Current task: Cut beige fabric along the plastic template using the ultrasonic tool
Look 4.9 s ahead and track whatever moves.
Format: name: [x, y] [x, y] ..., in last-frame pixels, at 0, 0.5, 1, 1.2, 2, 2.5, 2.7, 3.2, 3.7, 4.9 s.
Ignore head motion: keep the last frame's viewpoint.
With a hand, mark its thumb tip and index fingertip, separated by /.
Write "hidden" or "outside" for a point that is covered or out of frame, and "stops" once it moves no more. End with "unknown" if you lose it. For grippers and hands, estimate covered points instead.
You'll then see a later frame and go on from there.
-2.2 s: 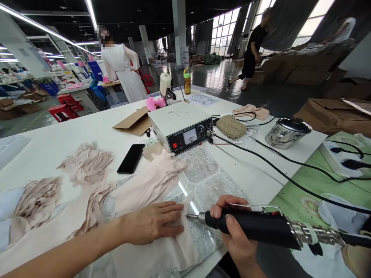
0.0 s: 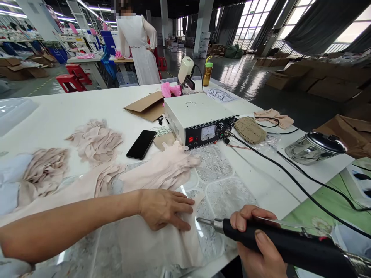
black handheld ultrasonic cutter: [281, 245] [277, 244] [277, 245] [278, 245] [277, 246] [276, 245] [275, 242] [268, 223] [268, 224] [277, 246]
right hand: [260, 227]/[255, 217] [257, 226]/[251, 219] [258, 229]/[252, 221] [258, 231]/[253, 222] [256, 230]/[252, 222] [254, 231]/[252, 223] [253, 227]/[251, 219] [244, 205]/[246, 199] [247, 210]/[246, 203] [254, 231]/[249, 223]

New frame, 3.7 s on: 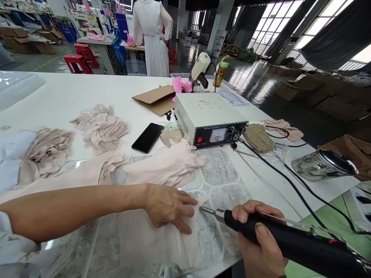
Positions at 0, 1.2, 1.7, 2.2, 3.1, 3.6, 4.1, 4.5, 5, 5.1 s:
black handheld ultrasonic cutter: [284, 239] [296, 264] [286, 258] [287, 262] [287, 263] [284, 259] [287, 259] [282, 251] [278, 246] [278, 246]
right hand: [260, 221]/[260, 213] [269, 244]/[263, 235] [266, 246]/[262, 236] [266, 251]/[262, 241] [264, 252]/[261, 242] [259, 246]/[256, 238] [259, 243]/[258, 237] [258, 235]/[257, 229] [257, 230]/[255, 225] [254, 228]/[254, 225]

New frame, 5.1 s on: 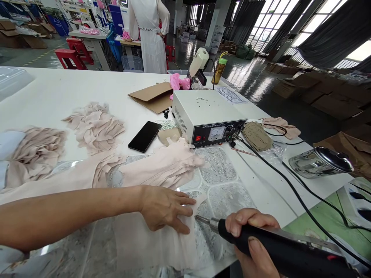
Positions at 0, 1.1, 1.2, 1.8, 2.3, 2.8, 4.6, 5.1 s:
black handheld ultrasonic cutter: [278, 249] [279, 250] [276, 249] [276, 245] [279, 242] [279, 241] hidden hidden
sheer beige fabric piece: [155, 242] [155, 242] [155, 242] [155, 242] [155, 242] [155, 242] outside outside
left hand: [166, 221]/[185, 233] [165, 222]/[182, 240] [165, 222]/[182, 239] [165, 222]/[182, 236] [164, 223]/[182, 245] [165, 222]/[185, 238] [118, 249]/[125, 242] [110, 199]/[113, 199]
right hand: [254, 230]/[254, 227] [256, 232]/[255, 224] [253, 233]/[252, 225] [252, 226]/[253, 221] [252, 224]/[253, 219] [251, 221]/[253, 217] unknown

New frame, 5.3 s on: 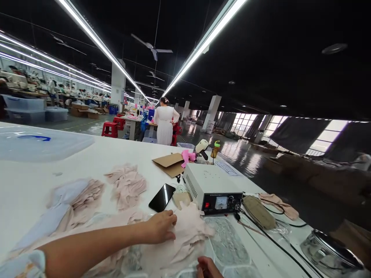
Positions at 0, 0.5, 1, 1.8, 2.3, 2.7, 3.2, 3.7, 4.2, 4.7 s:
sheer beige fabric piece: [177, 236] [176, 236] [176, 236] [185, 243] outside outside outside outside stops
left hand: [171, 238]/[172, 227] [175, 232]/[175, 224] [177, 230]/[177, 223] [180, 267]/[179, 271] outside outside outside outside outside outside

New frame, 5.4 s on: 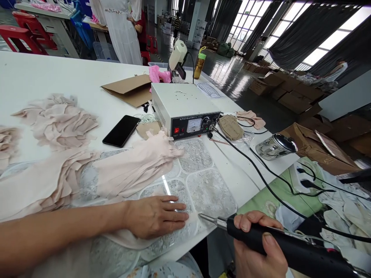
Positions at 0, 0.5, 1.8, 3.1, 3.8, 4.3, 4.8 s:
black handheld ultrasonic cutter: [283, 247] [278, 244] [272, 256] [285, 252] [287, 241] [282, 236] [275, 237]
sheer beige fabric piece: [141, 233] [141, 233] [141, 233] [139, 224] [142, 214] [141, 212] [134, 225]
left hand: [173, 231]/[185, 228] [173, 231]/[186, 229] [173, 231]/[184, 228] [173, 221]/[182, 216] [171, 221]/[186, 215] [172, 221]/[189, 215] [172, 228]/[191, 225]
right hand: [266, 234]/[262, 226] [261, 229]/[258, 224] [251, 237]/[248, 236] [254, 225]/[255, 220] [255, 215]/[253, 211] [253, 214]/[253, 209] [249, 214]/[251, 208]

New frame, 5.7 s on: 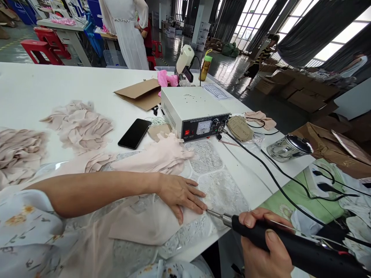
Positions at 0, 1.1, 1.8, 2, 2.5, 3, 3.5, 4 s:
black handheld ultrasonic cutter: [291, 246] [293, 240] [284, 244] [281, 243] [274, 245] [265, 246] [260, 248] [261, 250]
left hand: [183, 224]/[199, 222] [187, 228]/[180, 218] stops
right hand: [268, 230]/[268, 221] [270, 223]/[267, 214] [263, 229]/[260, 220] [261, 228]/[258, 223] [255, 231]/[253, 226] [249, 234]/[248, 230] [245, 238]/[244, 234] [245, 241]/[243, 236]

